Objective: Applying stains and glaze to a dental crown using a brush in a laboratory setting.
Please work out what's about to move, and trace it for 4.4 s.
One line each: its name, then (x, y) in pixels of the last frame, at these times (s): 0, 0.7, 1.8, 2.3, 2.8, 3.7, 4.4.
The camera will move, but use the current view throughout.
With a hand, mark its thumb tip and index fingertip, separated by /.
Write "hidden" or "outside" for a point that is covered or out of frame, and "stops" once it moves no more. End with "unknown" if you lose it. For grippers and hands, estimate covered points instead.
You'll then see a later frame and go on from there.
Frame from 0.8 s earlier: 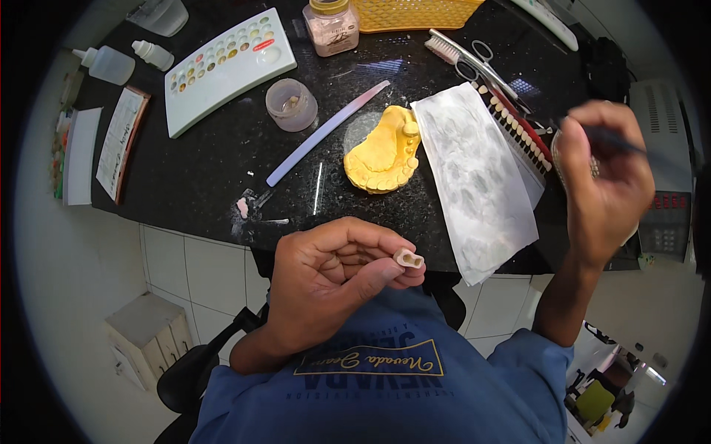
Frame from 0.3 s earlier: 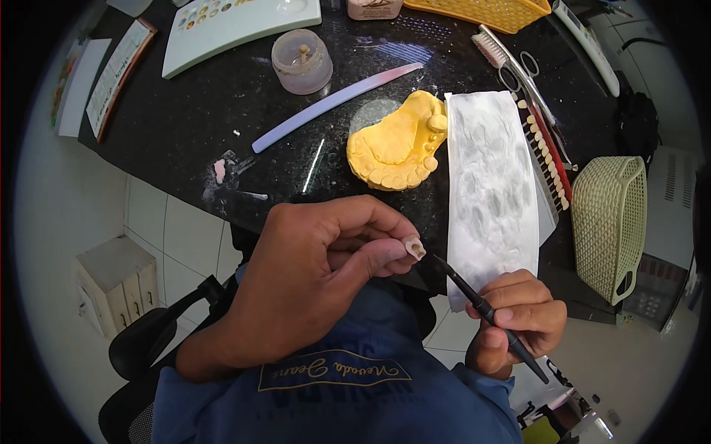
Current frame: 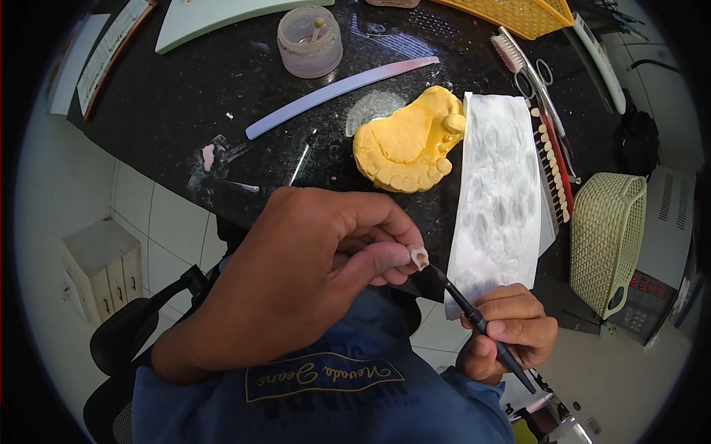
small ceramic dental crown: (419, 258) (400, 256) (395, 249) (397, 251) (397, 252) (398, 253) (405, 239)
thin black paintbrush: (480, 323) (477, 314) (459, 322) (462, 322) (461, 323) (530, 318) (545, 277)
left hand: (404, 253)/(410, 247) (385, 253)/(391, 250) (387, 246)/(389, 240) (387, 248)/(389, 241) unknown
right hand: (461, 331)/(491, 322) (456, 333)/(490, 324) (448, 334)/(475, 328) (452, 334)/(477, 329) (451, 334)/(477, 329) (518, 364)/(535, 322) (474, 253)/(490, 234)

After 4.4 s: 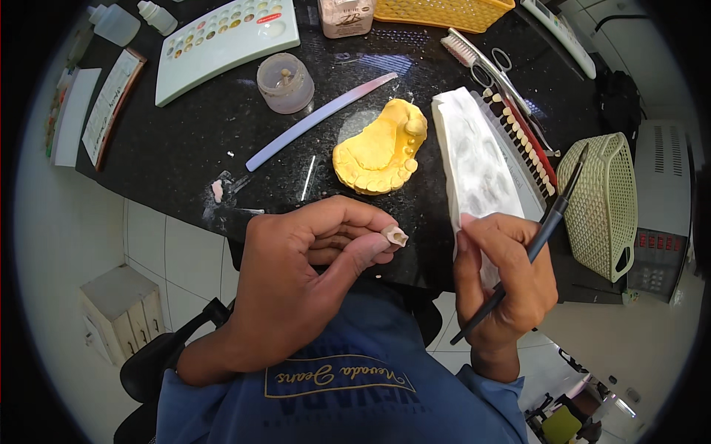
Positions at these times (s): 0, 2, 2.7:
small ceramic dental crown: (396, 236) (303, 263) (180, 215)
thin black paintbrush: (533, 249) (544, 233) hidden
stained white paper tissue: (480, 178) (485, 196) (485, 196)
left hand: (377, 235)/(385, 227) (287, 263)/(296, 243) (173, 216)/(179, 191)
right hand: (463, 240)/(470, 218) (574, 254)/(528, 157) unknown

